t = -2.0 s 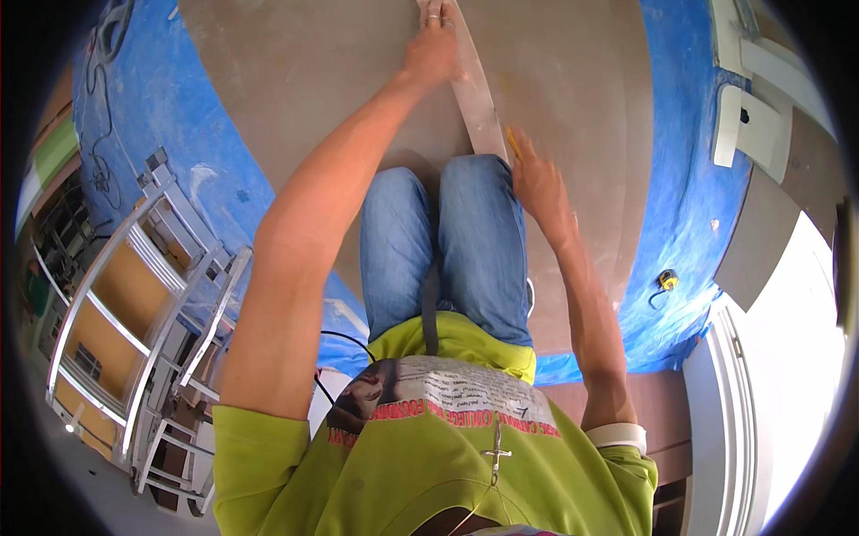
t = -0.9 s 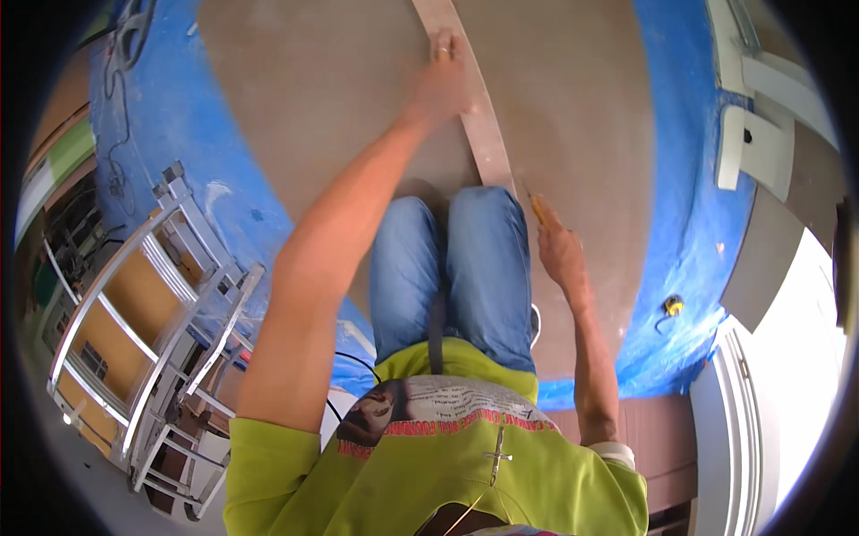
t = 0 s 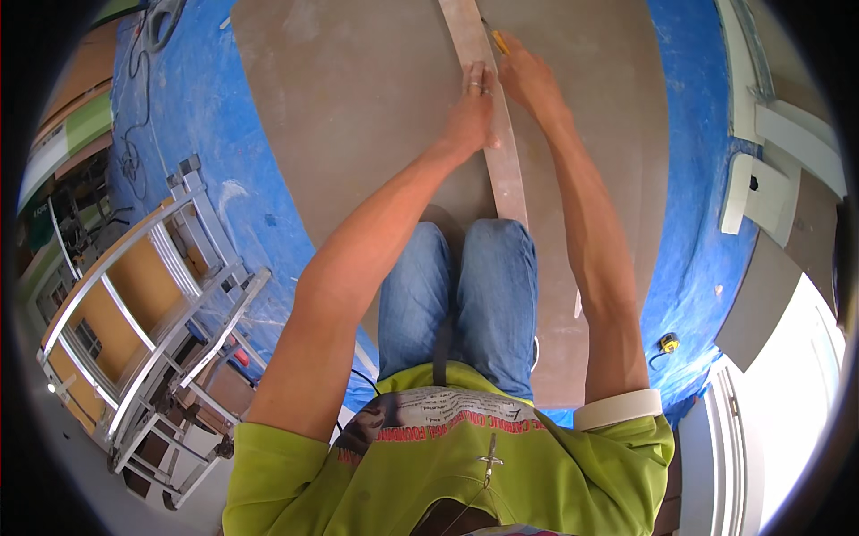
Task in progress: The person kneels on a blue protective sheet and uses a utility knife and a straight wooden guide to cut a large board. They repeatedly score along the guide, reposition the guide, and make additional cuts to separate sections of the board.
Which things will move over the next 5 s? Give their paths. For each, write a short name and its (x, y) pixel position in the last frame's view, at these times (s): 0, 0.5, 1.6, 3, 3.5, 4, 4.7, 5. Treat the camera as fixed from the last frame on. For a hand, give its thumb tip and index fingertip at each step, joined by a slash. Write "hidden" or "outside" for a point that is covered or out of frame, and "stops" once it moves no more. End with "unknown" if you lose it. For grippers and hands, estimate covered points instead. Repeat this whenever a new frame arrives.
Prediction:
yellow utility knife: (499, 42) (501, 54) (532, 198) (546, 121) (499, 40) (503, 65) (524, 166) (531, 202)
right hand: (506, 58)/(505, 34) (497, 70)/(504, 48) (537, 220)/(539, 186) (549, 143)/(553, 112) (503, 57)/(505, 32) (505, 81)/(507, 53) (529, 193)/(532, 154) (534, 227)/(539, 190)

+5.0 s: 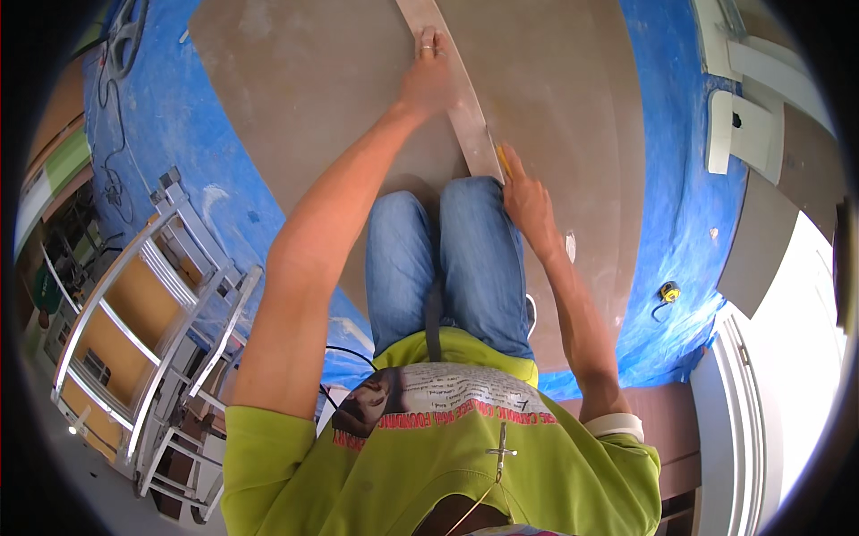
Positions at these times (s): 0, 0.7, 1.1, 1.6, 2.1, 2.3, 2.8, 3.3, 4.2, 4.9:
yellow utility knife: (503, 158) (513, 198) (515, 207) (522, 195) (469, 24) (453, 11) (446, 8) (474, 77) (510, 195) hidden
left hand: (455, 100)/(436, 35) (452, 94)/(434, 32) (450, 93)/(434, 32) (456, 101)/(437, 37) (458, 102)/(441, 36) (459, 103)/(444, 36) (461, 103)/(446, 43) (452, 93)/(437, 36) (453, 101)/(437, 36) (470, 82)/(460, 28)
right hand: (510, 183)/(511, 145) (522, 217)/(521, 185) (525, 226)/(522, 196) (533, 215)/(527, 183) (477, 45)/(475, 16) (459, 29)/(456, 0) (441, 28)/(448, 1) (481, 97)/(478, 62) (519, 218)/(517, 185) unknown

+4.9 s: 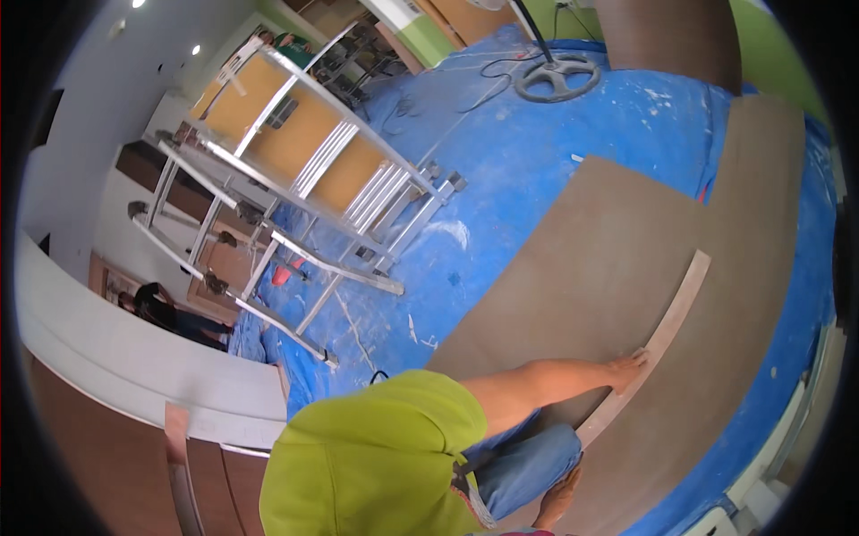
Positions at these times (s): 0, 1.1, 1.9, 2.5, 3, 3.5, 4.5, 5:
left hand: (619, 390)/(648, 359) (522, 422)/(525, 390) unknown

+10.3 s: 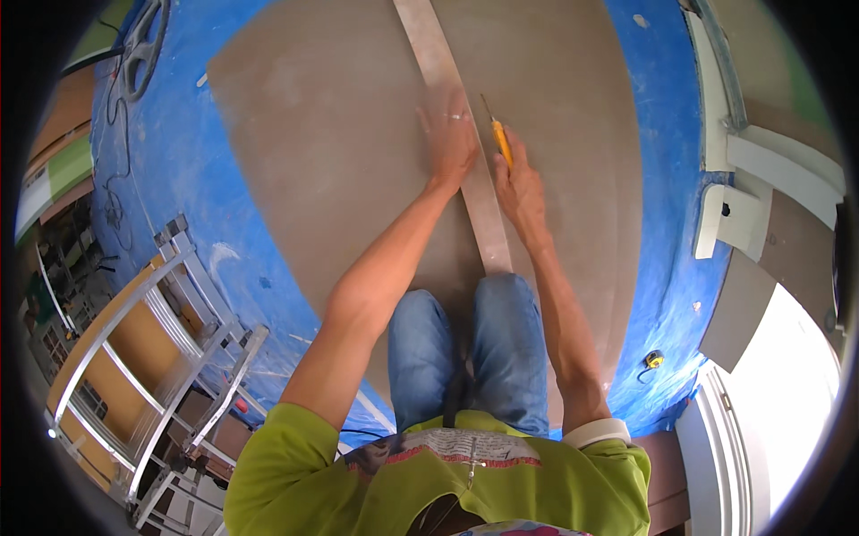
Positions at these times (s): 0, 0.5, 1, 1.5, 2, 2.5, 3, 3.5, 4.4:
yellow utility knife: (502, 139) (488, 129) (485, 125) (485, 139) (499, 186) (510, 229) (517, 263) (524, 287) hidden
left hand: (466, 115)/(461, 89) (460, 120)/(460, 90) (467, 154)/(458, 93) stops
right hand: (498, 157)/(508, 131) (491, 149)/(495, 121) (490, 142)/(492, 115) (491, 153)/(489, 124) (501, 197)/(506, 166) (512, 239)/(516, 208) (520, 273)/(524, 241) (528, 295)/(530, 266) (518, 307)/(518, 288)

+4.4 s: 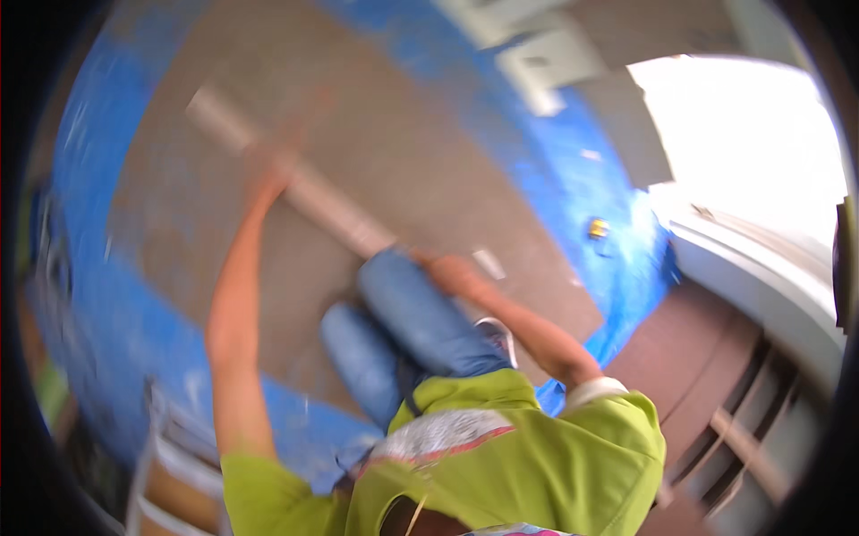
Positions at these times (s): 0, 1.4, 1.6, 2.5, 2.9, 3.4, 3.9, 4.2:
left hand: (286, 178)/(290, 136) (297, 367)/(271, 308) (375, 481)/(350, 433) (734, 373)/(716, 332) (768, 337)/(760, 291) (750, 358)/(736, 316) (763, 361)/(753, 320) (749, 366)/(740, 325)
right hand: (427, 269)/(416, 255) (654, 306)/(673, 276) (709, 360)/(718, 342) (779, 390)/(777, 395) (795, 393)/(795, 398) stops

